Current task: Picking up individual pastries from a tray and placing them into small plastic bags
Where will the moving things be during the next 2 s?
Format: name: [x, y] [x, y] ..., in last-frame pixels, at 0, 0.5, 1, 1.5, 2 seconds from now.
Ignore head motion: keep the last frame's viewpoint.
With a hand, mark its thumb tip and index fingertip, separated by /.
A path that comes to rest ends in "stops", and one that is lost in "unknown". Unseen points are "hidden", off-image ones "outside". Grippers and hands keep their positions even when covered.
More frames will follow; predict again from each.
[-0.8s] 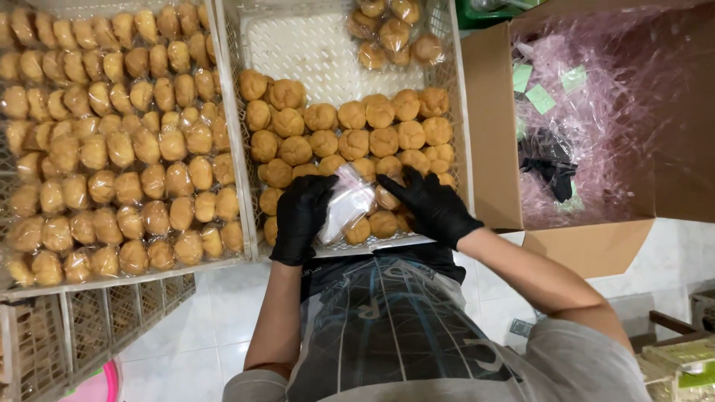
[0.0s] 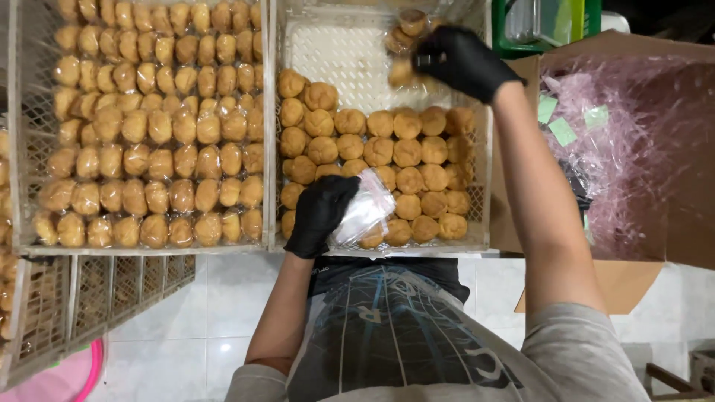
pastry in clear plastic bag: [403, 74] [354, 30] stops
round golden pastry: [321, 96] [312, 96] [418, 155] [428, 178] [444, 192]
left hand: [353, 189]/[358, 180] [347, 185]/[349, 176] [381, 181]/[374, 156] [424, 201]/[412, 169] [432, 206]/[430, 177]
right hand: [416, 69]/[412, 66] [309, 112]/[310, 83] [406, 159]/[428, 130] [438, 187]/[445, 166] [463, 202]/[460, 186]

